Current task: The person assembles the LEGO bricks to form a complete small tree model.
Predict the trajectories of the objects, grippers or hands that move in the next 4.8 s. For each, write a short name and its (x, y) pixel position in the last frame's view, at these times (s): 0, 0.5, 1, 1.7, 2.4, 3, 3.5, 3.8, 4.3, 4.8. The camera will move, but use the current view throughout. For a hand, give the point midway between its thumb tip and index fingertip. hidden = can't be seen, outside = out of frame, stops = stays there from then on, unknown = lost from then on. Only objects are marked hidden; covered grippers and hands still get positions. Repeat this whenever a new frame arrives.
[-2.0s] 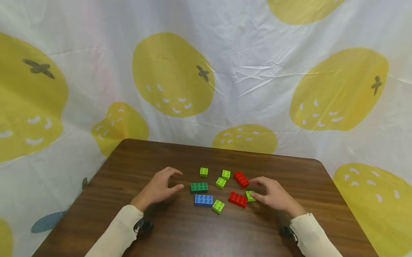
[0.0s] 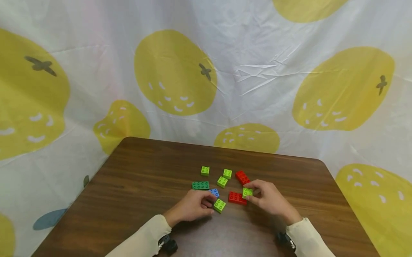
lime green 2x2 brick: (220, 206) (222, 210) (222, 211) (222, 217) stops
lime green 2x2 brick: (247, 193) (233, 200) (226, 207) (223, 210) stops
left hand: (217, 203) (221, 206) stops
right hand: (245, 189) (232, 196) (225, 203) (222, 206) (222, 209) (224, 200) (225, 183) stops

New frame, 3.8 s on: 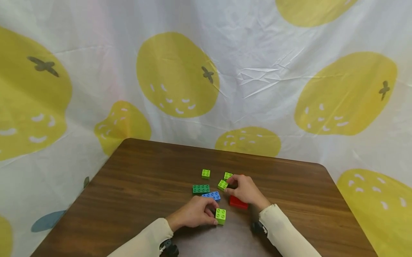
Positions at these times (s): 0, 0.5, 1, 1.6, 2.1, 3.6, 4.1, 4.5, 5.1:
lime green 2x2 brick: (223, 185) (222, 185) (224, 186) (222, 197) (221, 208) (221, 212) stops
left hand: (220, 212) (220, 212) (220, 212) (220, 212) (220, 212) (220, 212) (220, 212) (216, 205) (214, 197)
right hand: (227, 183) (224, 182) (225, 184) (223, 194) (221, 204) (223, 210) stops

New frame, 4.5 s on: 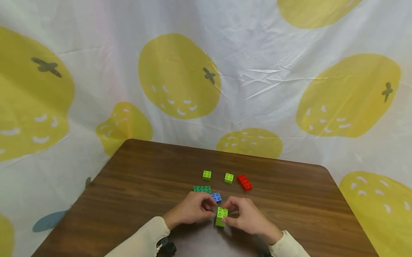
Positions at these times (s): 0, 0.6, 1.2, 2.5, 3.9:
blue 2x4 brick: (214, 198) (212, 198) (214, 196) (211, 204) (213, 206)
left hand: (217, 207) (215, 199) (215, 195) (216, 202) (221, 203)

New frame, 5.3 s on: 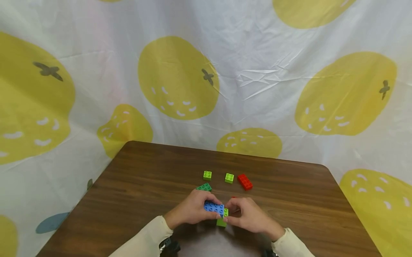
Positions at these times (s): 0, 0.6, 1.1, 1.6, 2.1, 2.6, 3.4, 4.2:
red 2x4 brick: hidden (241, 203) (243, 200) (243, 201) (240, 200) (234, 206) (233, 210) (233, 211)
right hand: (225, 211) (234, 199) (239, 196) (239, 198) (232, 195) (226, 202) (225, 206) (225, 208)

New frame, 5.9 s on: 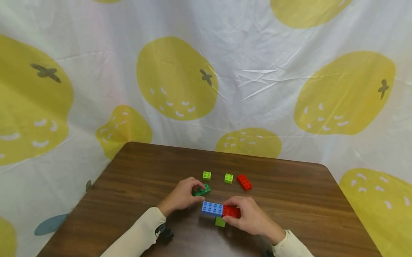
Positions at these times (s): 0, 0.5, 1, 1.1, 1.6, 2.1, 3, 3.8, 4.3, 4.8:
dark green 2x4 brick: (202, 190) (201, 191) (201, 190) (201, 188) (206, 187) (213, 198) (217, 206) stops
left hand: (207, 190) (205, 189) (204, 187) (205, 186) (209, 185) (215, 195) (222, 203) stops

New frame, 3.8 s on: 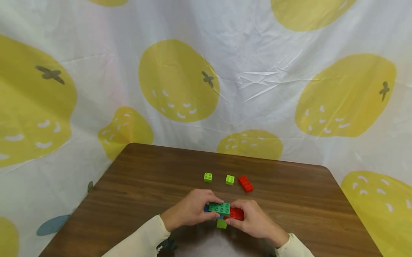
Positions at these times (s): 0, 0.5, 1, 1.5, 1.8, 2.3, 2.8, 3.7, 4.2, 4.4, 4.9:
lime green 2x2 brick: (230, 180) (230, 180) (230, 180) (230, 180) (230, 180) (230, 180) (230, 180) (233, 183) (233, 190) (234, 194) (235, 205)
right hand: (227, 212) (227, 212) (228, 214) (227, 201) (230, 190) (232, 180) (230, 177) (233, 178) (232, 186) (232, 190) (233, 200)

